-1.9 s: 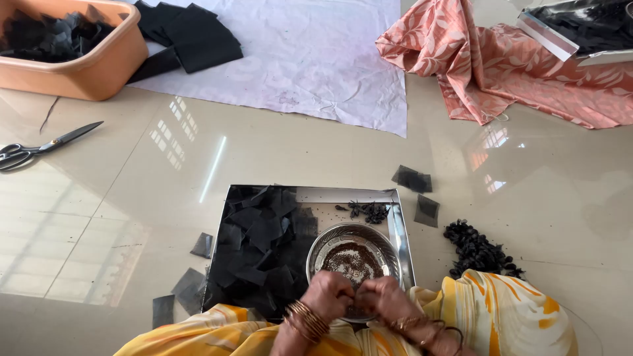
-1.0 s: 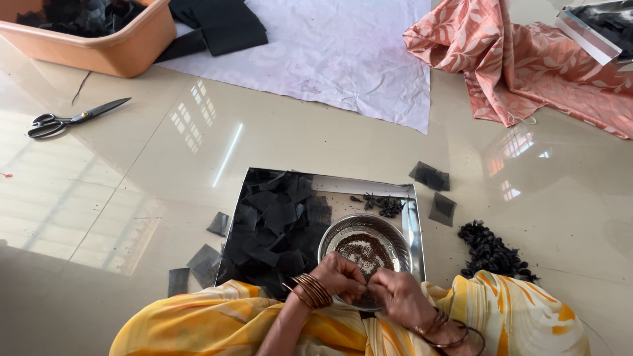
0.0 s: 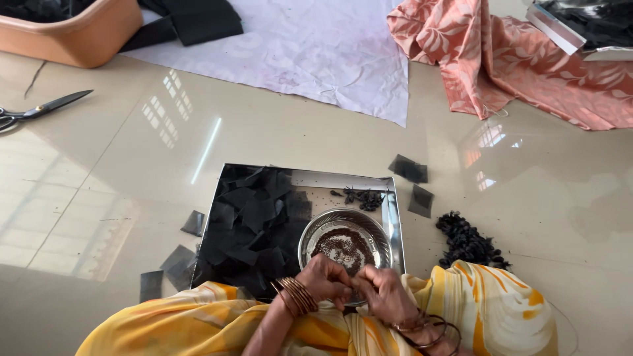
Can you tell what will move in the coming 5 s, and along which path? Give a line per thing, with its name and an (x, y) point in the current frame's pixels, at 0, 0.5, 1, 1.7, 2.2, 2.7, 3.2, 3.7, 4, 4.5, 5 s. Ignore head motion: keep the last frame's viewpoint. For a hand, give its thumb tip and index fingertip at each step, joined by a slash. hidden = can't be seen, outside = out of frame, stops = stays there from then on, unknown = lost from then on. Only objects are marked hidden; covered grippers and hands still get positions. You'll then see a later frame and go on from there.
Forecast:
small black mesh piece: (353, 284) (350, 278) (355, 278) (354, 244) (368, 193) hidden hidden hidden hidden hidden hidden
left hand: (349, 291)/(350, 290) (349, 271)/(348, 271) (352, 279)/(349, 278) (345, 251)/(350, 246) (345, 276)/(349, 276) (354, 254)/(353, 251) (355, 256)/(355, 253) (347, 249)/(346, 246) (340, 248)/(339, 244) (339, 249)/(340, 248) (349, 260)/(351, 256)
right hand: (353, 280)/(358, 288) (356, 271)/(355, 277) (355, 276)/(361, 278) (353, 234)/(359, 249) (359, 182)/(369, 188) (368, 262)/(363, 256) (363, 260)/(362, 256) (369, 253)/(367, 252) (367, 261)/(368, 265) (366, 282)/(359, 273) (359, 258)/(355, 258)

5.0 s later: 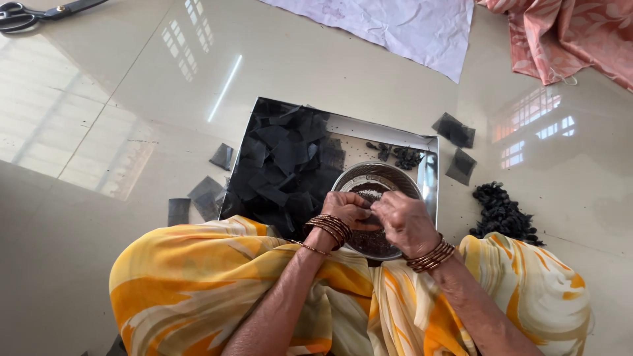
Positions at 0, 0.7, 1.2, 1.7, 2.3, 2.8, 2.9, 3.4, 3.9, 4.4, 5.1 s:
right hand: (381, 208)/(377, 208) (397, 210)/(393, 213) (388, 216)/(384, 211) (388, 215)/(387, 214) (391, 216)/(384, 209) (395, 219)/(388, 212) (396, 217)/(390, 212) (388, 221)/(380, 208) (389, 217)/(383, 213) (392, 214)/(387, 216) (385, 210)/(381, 219)

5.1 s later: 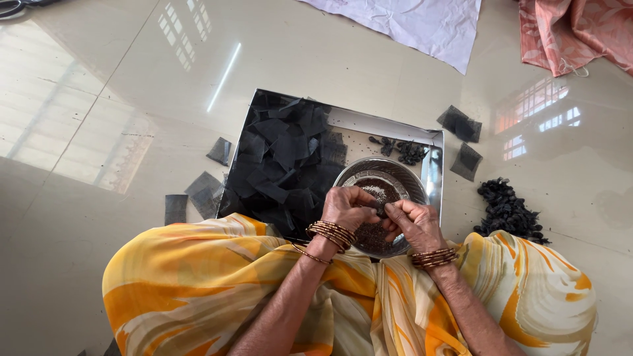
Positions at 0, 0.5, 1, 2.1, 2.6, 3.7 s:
small black mesh piece: (382, 209) (376, 210) (371, 214) (373, 221) (372, 217) (384, 217)
left hand: (374, 210)/(374, 203) (371, 208)/(372, 204) (366, 218)/(365, 210) (367, 212)/(363, 212) (364, 212)/(359, 203) (379, 213)/(382, 209)
right hand: (388, 207)/(383, 216) (381, 217)/(379, 210) (380, 216)/(374, 208) (378, 225)/(376, 217) (367, 231)/(370, 224) (386, 219)/(382, 211)

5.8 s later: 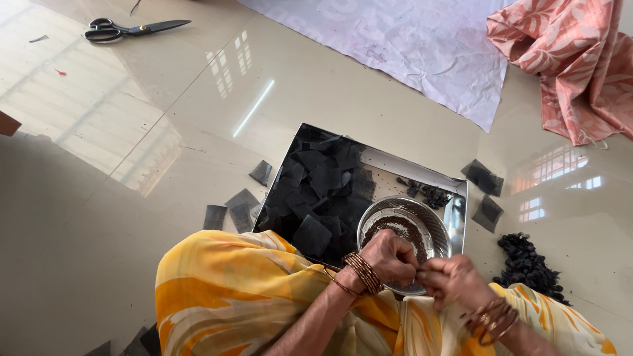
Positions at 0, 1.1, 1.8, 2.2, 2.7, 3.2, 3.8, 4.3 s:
left hand: (413, 271)/(413, 269) (412, 278)/(415, 272) (409, 276)/(409, 271) (407, 277)/(409, 268) (415, 266)/(417, 271) (412, 272)/(410, 269) (418, 285)/(422, 277) (414, 266)/(414, 268)
right hand: (428, 275)/(432, 283) (422, 278)/(422, 286) (416, 274)/(414, 273) (414, 278)/(417, 277) (428, 270)/(431, 279) (425, 286)/(418, 267) (431, 278)/(427, 286) (426, 284)/(418, 269)

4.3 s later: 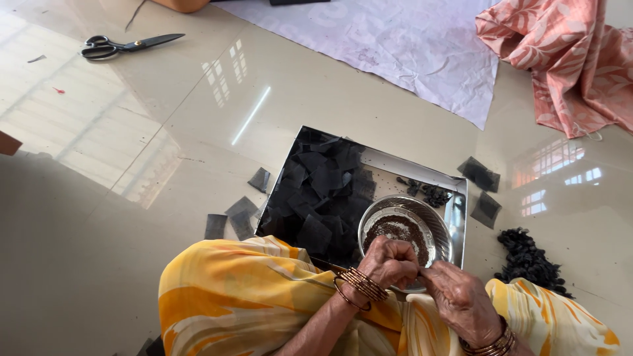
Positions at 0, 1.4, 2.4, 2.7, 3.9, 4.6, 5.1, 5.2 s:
left hand: (413, 267)/(413, 269) (414, 274)/(414, 273) (418, 283)/(415, 281) (415, 268)/(414, 269) (413, 267)/(413, 271) (414, 277)/(413, 280) (419, 278)/(420, 276) (422, 276)/(422, 274)
right hand: (426, 284)/(417, 270) (432, 285)/(417, 251) (427, 277)/(426, 291) (423, 275)/(423, 265) (424, 270)/(426, 281) (441, 300)/(421, 272) (428, 279)/(427, 288) (429, 272)/(429, 288)

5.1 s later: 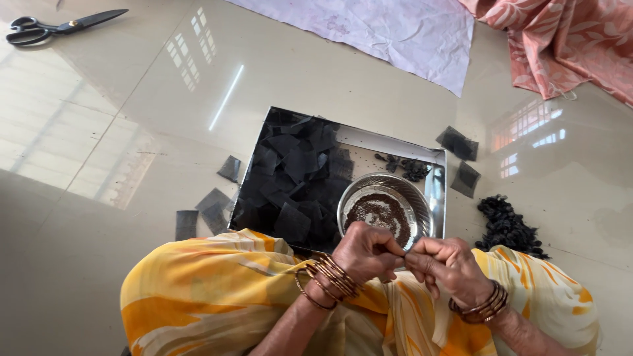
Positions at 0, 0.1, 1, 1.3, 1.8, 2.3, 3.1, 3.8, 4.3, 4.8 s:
small black mesh piece: (405, 257) (407, 256) (405, 259) (401, 220) (389, 157) hidden hidden hidden hidden hidden
small black mesh piece: (292, 222) (292, 222) (292, 222) (292, 222) (300, 190) (331, 190) (362, 214) (373, 218) (378, 220) (379, 222)
left hand: (402, 262)/(403, 259) (405, 259)/(405, 257) (399, 262)/(397, 255) (388, 230)/(390, 225) (313, 223)/(293, 199) (317, 187)/(306, 173) (339, 198)/(331, 183) (358, 205)/(353, 210) (371, 210)/(371, 208) (373, 220)/(374, 217)
right hand: (411, 260)/(411, 269) (412, 254)/(412, 269) (412, 257)/(411, 258) (403, 220)/(403, 229) (388, 148)/(390, 151) (440, 208)/(436, 210) (362, 208)/(361, 199) (399, 219)/(397, 218) (383, 245)/(378, 240) (408, 221)/(406, 224)

